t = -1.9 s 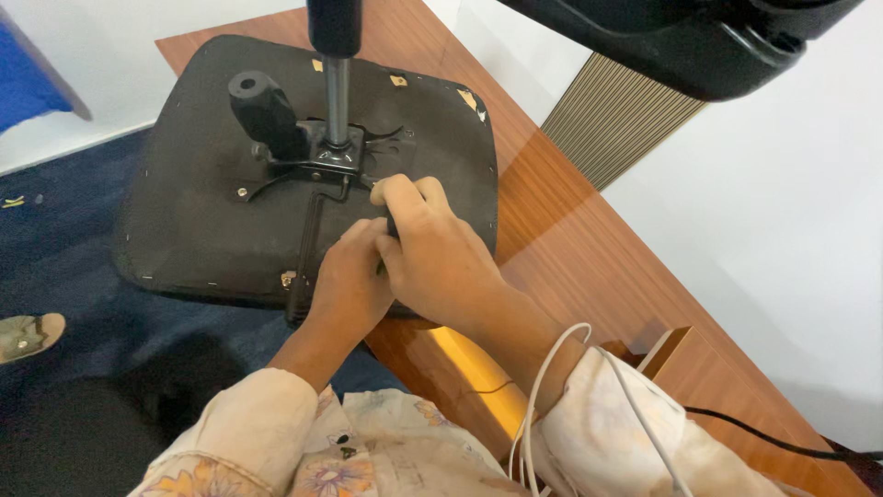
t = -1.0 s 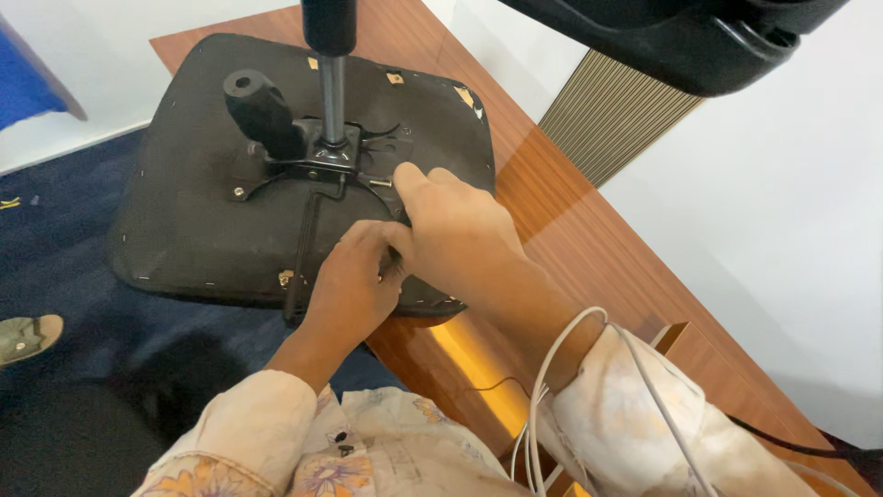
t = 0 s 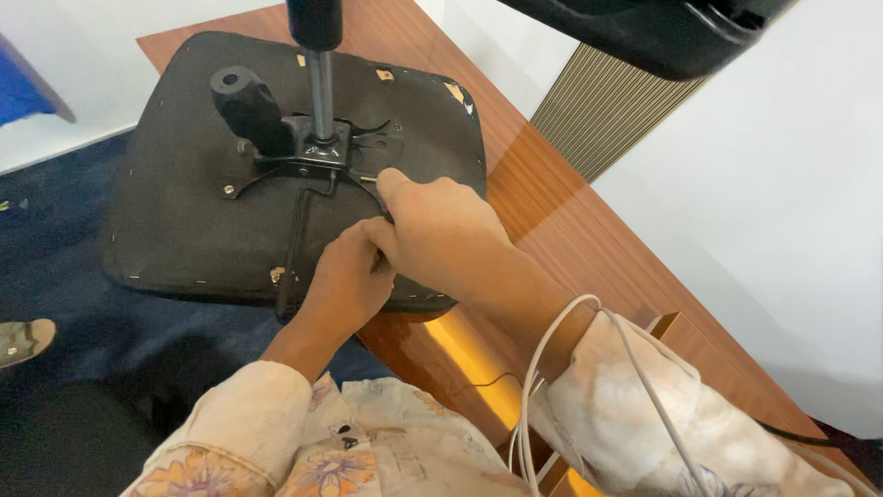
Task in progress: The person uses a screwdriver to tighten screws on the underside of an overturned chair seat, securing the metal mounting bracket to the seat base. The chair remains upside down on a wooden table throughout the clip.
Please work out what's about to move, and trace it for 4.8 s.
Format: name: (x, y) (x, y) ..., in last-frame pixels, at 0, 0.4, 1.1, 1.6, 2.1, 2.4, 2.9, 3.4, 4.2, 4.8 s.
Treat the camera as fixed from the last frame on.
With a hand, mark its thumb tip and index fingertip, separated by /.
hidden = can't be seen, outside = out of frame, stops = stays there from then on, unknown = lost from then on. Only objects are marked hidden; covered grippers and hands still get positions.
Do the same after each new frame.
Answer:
left hand: (391, 249)/(392, 243) (394, 251)/(390, 230) (390, 246)/(379, 229) (387, 246)/(389, 238) (390, 252)/(389, 232) (384, 247)/(377, 223) (382, 245)/(368, 227) (384, 250)/(386, 231) (400, 252)/(386, 224) (385, 247)/(385, 239)
right hand: (374, 229)/(404, 212) (371, 232)/(369, 208) (366, 226)/(367, 211) (369, 230)/(371, 199) (367, 236)/(366, 203) (370, 244)/(348, 192) (376, 239)/(360, 183) (367, 239)/(384, 171) (374, 245)/(360, 208) (371, 223)/(398, 191)

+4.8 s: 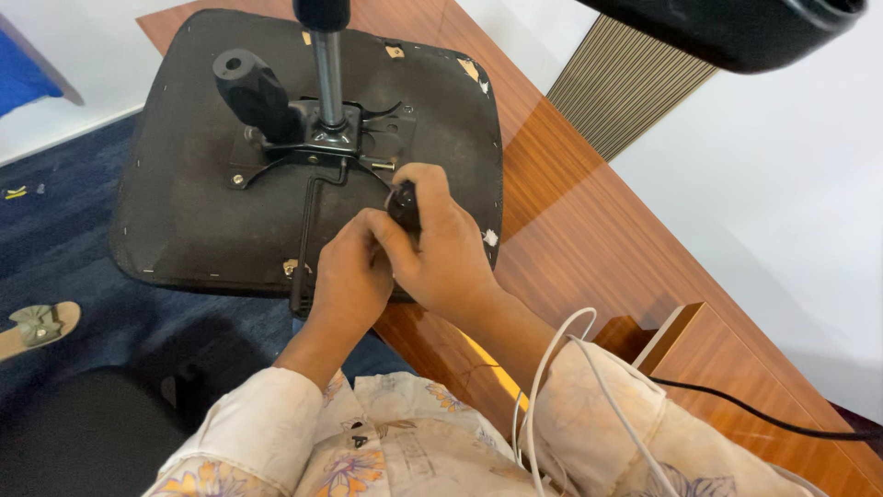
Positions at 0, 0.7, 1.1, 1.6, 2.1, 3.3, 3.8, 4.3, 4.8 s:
black-handled screwdriver: (403, 210) (411, 215) (393, 219) (406, 215) (407, 216) (403, 227) (400, 250) (409, 230) (405, 236)
left hand: (390, 239)/(390, 230) (414, 252)/(407, 223) (405, 245)/(396, 224) (402, 238)/(398, 215) (410, 238)/(399, 213) (413, 251)/(406, 236) (406, 257)/(407, 247) (409, 246)/(408, 226) (416, 249)/(407, 239)
right hand: (376, 215)/(403, 181) (389, 233)/(400, 199) (398, 229)/(368, 214) (398, 228)/(383, 199) (392, 227)/(389, 206) (400, 236)/(396, 225) (407, 251)/(403, 244) (423, 245)/(410, 226) (422, 261)/(409, 233)

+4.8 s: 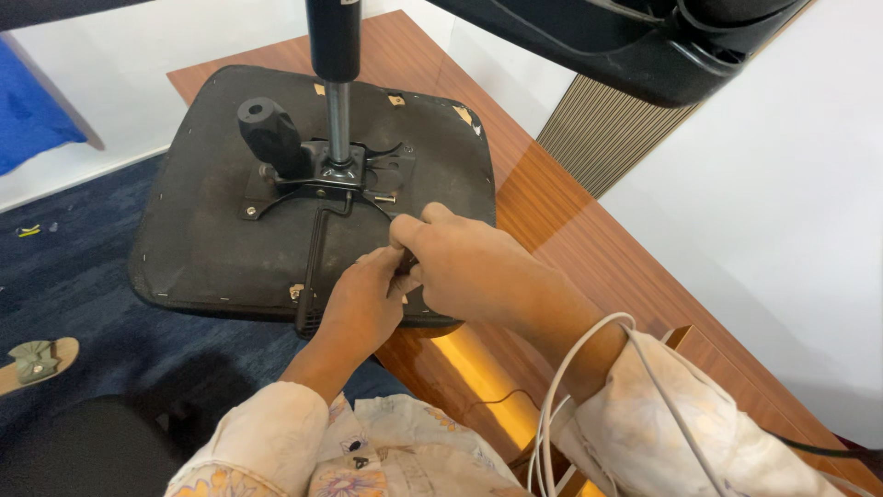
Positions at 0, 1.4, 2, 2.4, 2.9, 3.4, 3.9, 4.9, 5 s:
black-handled screwdriver: (407, 261) (392, 271) (397, 262) (403, 256) (403, 248) (400, 254) (404, 258) (406, 243) (403, 245)
right hand: (423, 284)/(411, 258) (391, 249)/(419, 237) (400, 253)/(430, 250) (398, 263)/(419, 248) (402, 262)/(400, 234) (400, 272)/(373, 237) (390, 274)/(377, 239) (390, 257)/(390, 226) (404, 263)/(377, 222)

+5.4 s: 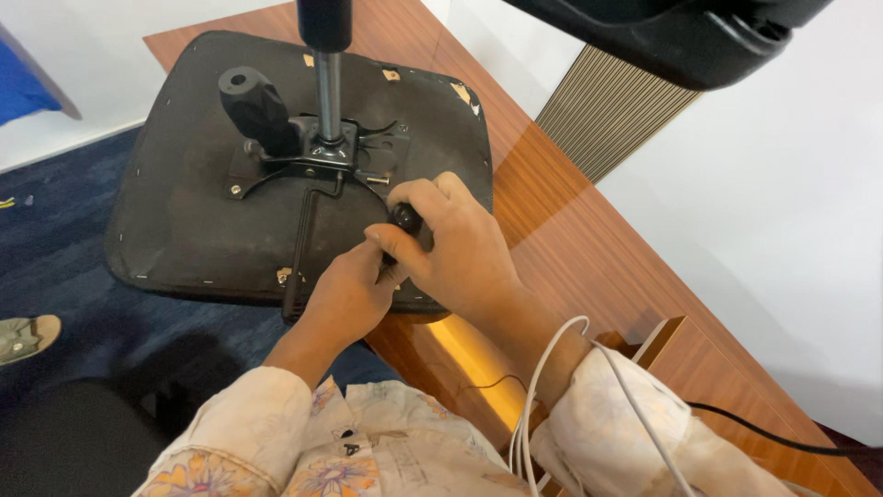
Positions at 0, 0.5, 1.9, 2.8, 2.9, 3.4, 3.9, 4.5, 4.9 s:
black-handled screwdriver: (404, 222) (404, 223) (401, 225) (401, 223) (406, 220) (400, 221) (412, 234) (405, 258) (412, 246)
left hand: (408, 262)/(395, 260) (408, 260)/(392, 252) (408, 258)/(392, 250) (410, 259)/(391, 252) (407, 262)/(390, 255) (398, 257)/(390, 253) (405, 264)/(393, 254) (398, 272)/(407, 257) (406, 273)/(414, 259)
right hand: (376, 237)/(397, 206) (387, 233)/(389, 210) (385, 225)/(384, 202) (378, 232)/(389, 203) (383, 231)/(390, 202) (377, 231)/(377, 198) (393, 227)/(410, 217) (397, 278)/(422, 245) (406, 254)/(431, 257)

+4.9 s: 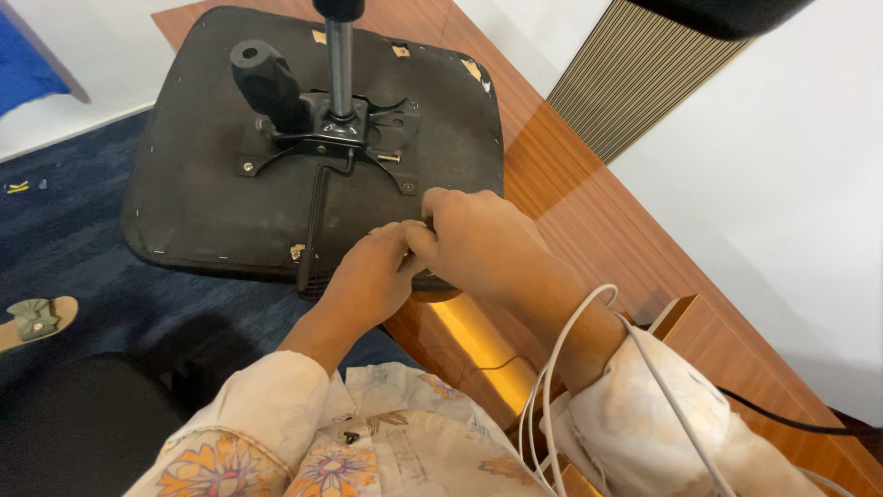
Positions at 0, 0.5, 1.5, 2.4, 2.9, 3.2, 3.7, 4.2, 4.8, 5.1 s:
black-handled screwdriver: (422, 228) (419, 240) (407, 232) (415, 232) (407, 231) (408, 222) (416, 223) (404, 239) (406, 227) (407, 218)
left hand: (416, 255)/(423, 241) (423, 256)/(424, 230) (413, 249)/(411, 239) (414, 262)/(399, 252) (412, 273)/(389, 247) (415, 277)/(387, 241) (415, 283)/(390, 248) (414, 283)/(387, 256) (417, 248)/(395, 235) (415, 241)/(406, 220)
right hand: (418, 235)/(442, 239) (427, 224)/(453, 227) (411, 248)/(397, 222) (409, 248)/(396, 205) (414, 239)/(402, 209) (405, 214)/(419, 191) (395, 241)/(402, 206) (401, 226)/(413, 218) (412, 226)/(407, 193) (407, 226)/(412, 202)

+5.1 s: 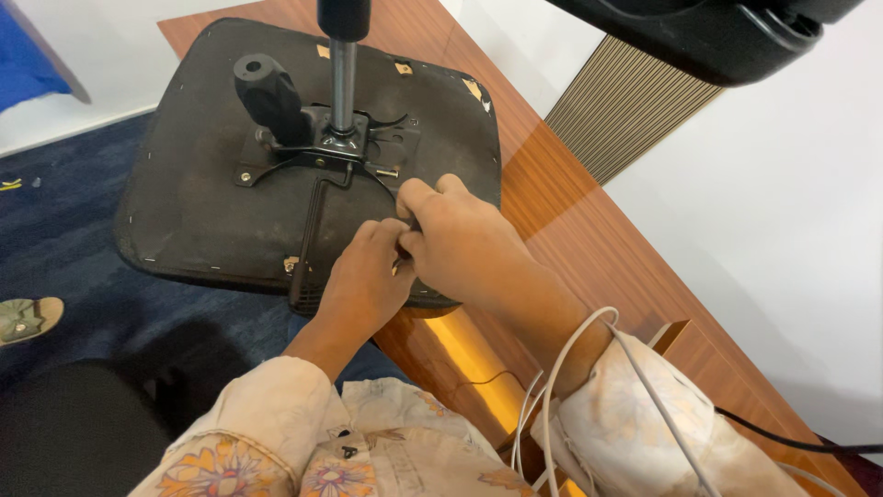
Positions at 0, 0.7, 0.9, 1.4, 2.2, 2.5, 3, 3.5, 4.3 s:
right hand: (409, 242)/(414, 219) (405, 240)/(416, 210) (430, 247)/(412, 226) (393, 232)/(402, 222) (397, 228)/(420, 217) (417, 247)/(415, 226) (400, 263)/(408, 230) (398, 258)/(422, 226) (409, 246)/(413, 221)

